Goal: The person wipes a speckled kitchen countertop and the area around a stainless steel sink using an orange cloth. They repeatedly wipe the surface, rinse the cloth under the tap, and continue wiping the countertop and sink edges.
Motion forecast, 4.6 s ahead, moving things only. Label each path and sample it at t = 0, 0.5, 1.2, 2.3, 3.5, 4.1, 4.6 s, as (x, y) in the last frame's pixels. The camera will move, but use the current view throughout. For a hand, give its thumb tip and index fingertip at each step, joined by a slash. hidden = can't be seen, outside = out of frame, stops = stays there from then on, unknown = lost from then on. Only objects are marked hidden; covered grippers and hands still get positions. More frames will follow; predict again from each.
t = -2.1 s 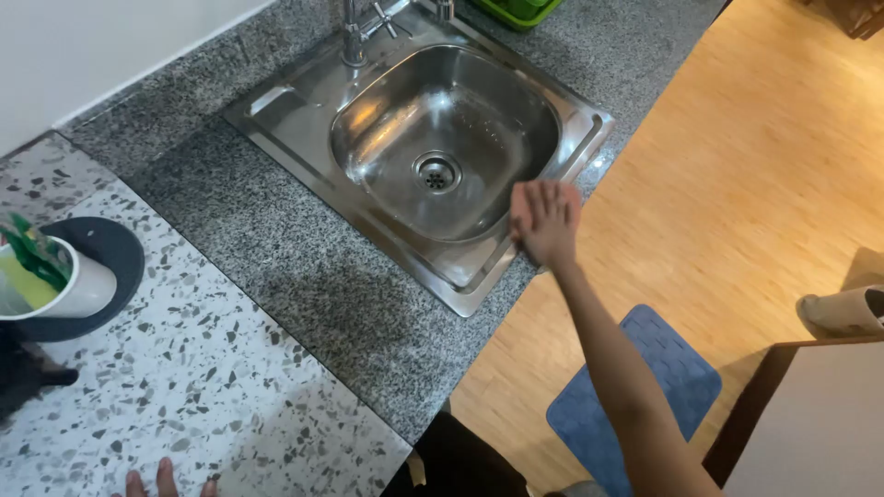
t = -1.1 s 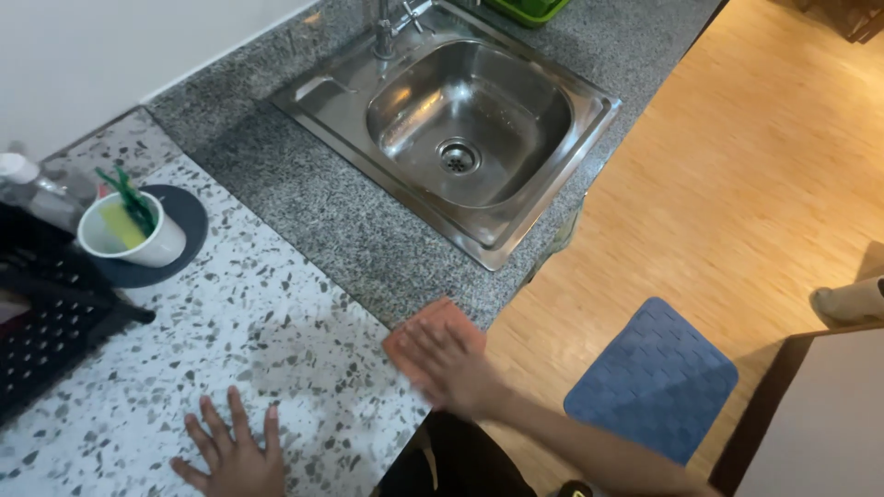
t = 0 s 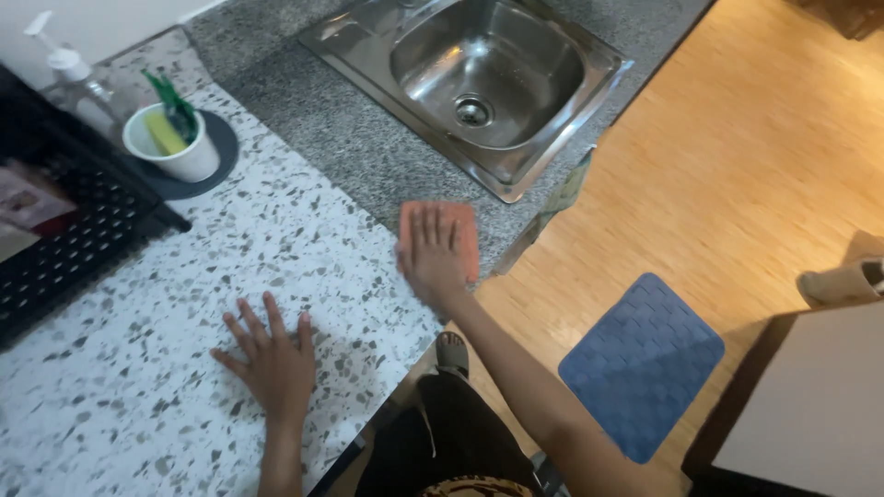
orange cloth: (438, 240) (476, 244) (456, 279) (577, 169) (420, 167) (374, 252) (376, 223)
left hand: (308, 319)/(266, 294) (308, 317)/(268, 294) (309, 317)/(270, 294) (315, 309)/(272, 283) (318, 303)/(271, 276) (309, 303)/(269, 279) (307, 299)/(266, 276)
right hand: (397, 244)/(416, 208) (449, 269)/(449, 231) (442, 290)/(432, 268) (580, 165)/(580, 162) (395, 160)/(377, 162) (372, 253)/(370, 258) (394, 253)/(391, 232)

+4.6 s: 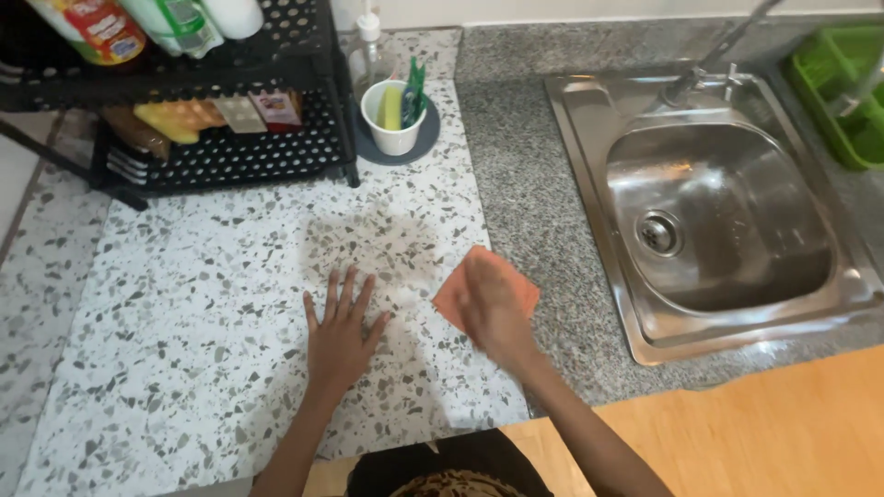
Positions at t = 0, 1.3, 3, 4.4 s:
orange cloth: (486, 293) (454, 222) (415, 323) (281, 272)
left hand: (389, 316)/(374, 275) (378, 308)/(369, 274) (302, 336)/(279, 322) (323, 274)/(280, 241)
right hand: (483, 328)/(493, 310) (446, 218)/(436, 226) (426, 285)/(412, 280) (490, 277)/(500, 246)

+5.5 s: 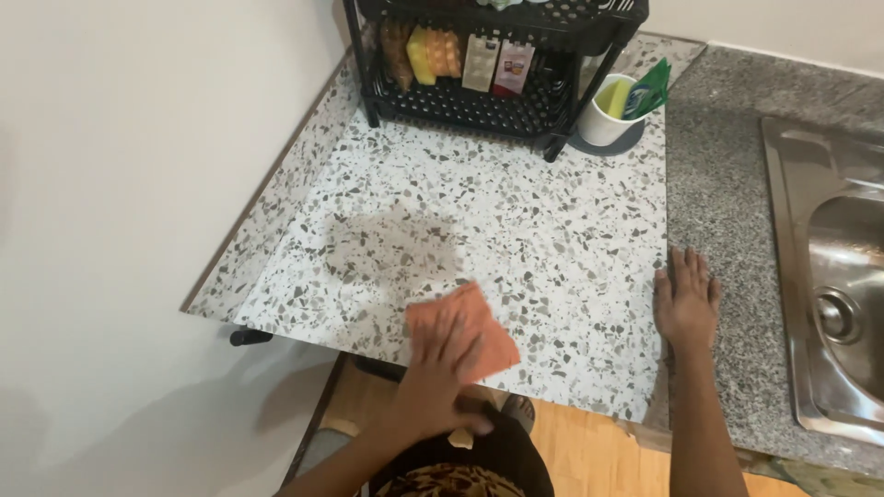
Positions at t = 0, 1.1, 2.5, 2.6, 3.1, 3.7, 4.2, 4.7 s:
orange cloth: (461, 334) (431, 270) (491, 239) (500, 271) (396, 203) (485, 331) (538, 284) (505, 263)
left hand: (483, 406)/(488, 326) (467, 263)/(430, 230) (519, 235)/(507, 219) (536, 293)/(524, 241) (445, 207)/(406, 167) (520, 359)/(512, 317) (555, 279)/(569, 284) (505, 225)/(499, 217)

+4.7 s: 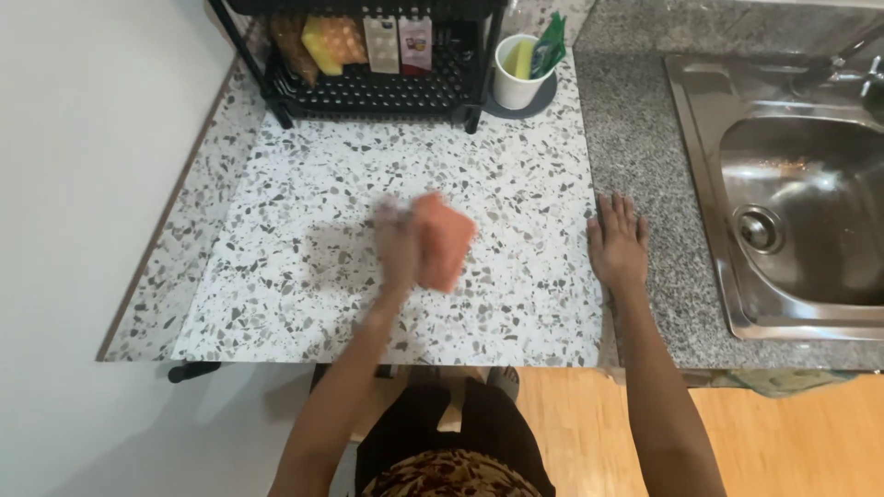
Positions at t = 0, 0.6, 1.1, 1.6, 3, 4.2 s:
orange cloth: (437, 242) (359, 171) (312, 264) (400, 241) (407, 272) (526, 254)
left hand: (428, 204)/(423, 197) (399, 173)/(364, 146) (338, 262)/(323, 270) (415, 232)/(393, 216) (418, 270)/(412, 263) (431, 282)/(393, 258)
right hand: (588, 220)/(601, 197) (588, 216)/(600, 194) (583, 220)/(594, 196) (587, 216)/(600, 194) (589, 224)/(601, 205) (497, 280)/(499, 236)

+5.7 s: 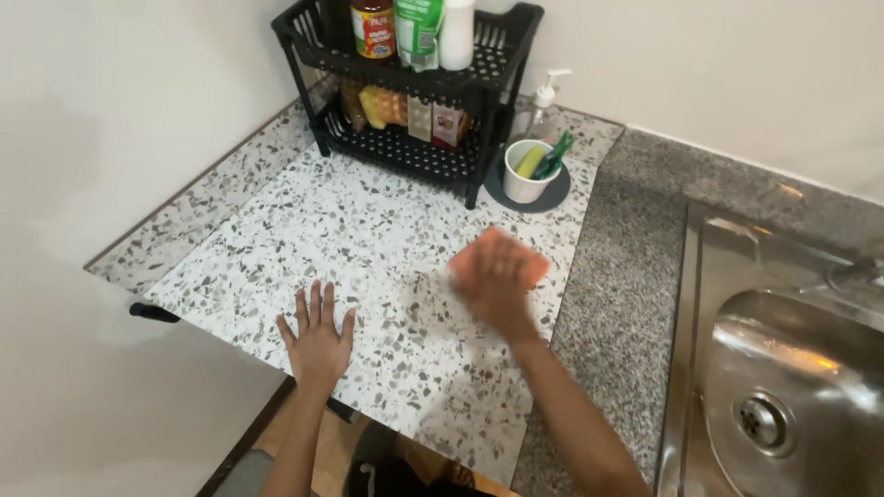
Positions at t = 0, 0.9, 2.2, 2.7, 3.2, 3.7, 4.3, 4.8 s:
orange cloth: (499, 264) (550, 377) (592, 236) (607, 188) (487, 389) (548, 374) (557, 462) (595, 395)
left hand: (353, 313)/(327, 285) (351, 301)/(329, 281) (360, 304)/(335, 280) (359, 301)/(335, 279) stops
right hand: (460, 266)/(476, 240) (582, 360)/(600, 339) (564, 247)/(567, 219) (571, 179)/(584, 161) (473, 392)/(482, 378) (493, 414)/(516, 355) (580, 455)/(567, 447) (561, 383)/(585, 346)

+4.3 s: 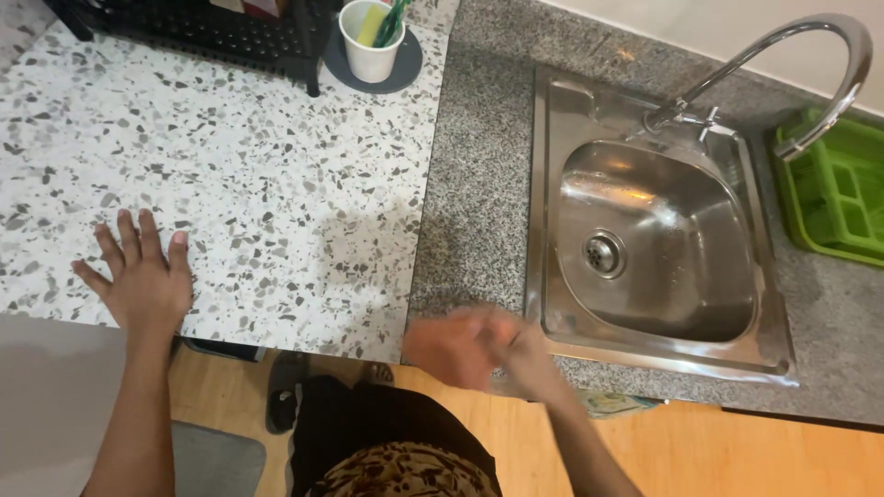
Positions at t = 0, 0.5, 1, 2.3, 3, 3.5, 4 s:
orange cloth: (453, 347) (481, 278) (440, 237) (483, 168) (435, 233) (357, 144) (393, 331)
right hand: (473, 334)/(460, 330) (449, 273)/(467, 232) (421, 238)/(425, 195) (458, 174)/(463, 154) (411, 231)/(403, 216) (332, 139)/(341, 118) (368, 413)/(346, 338)

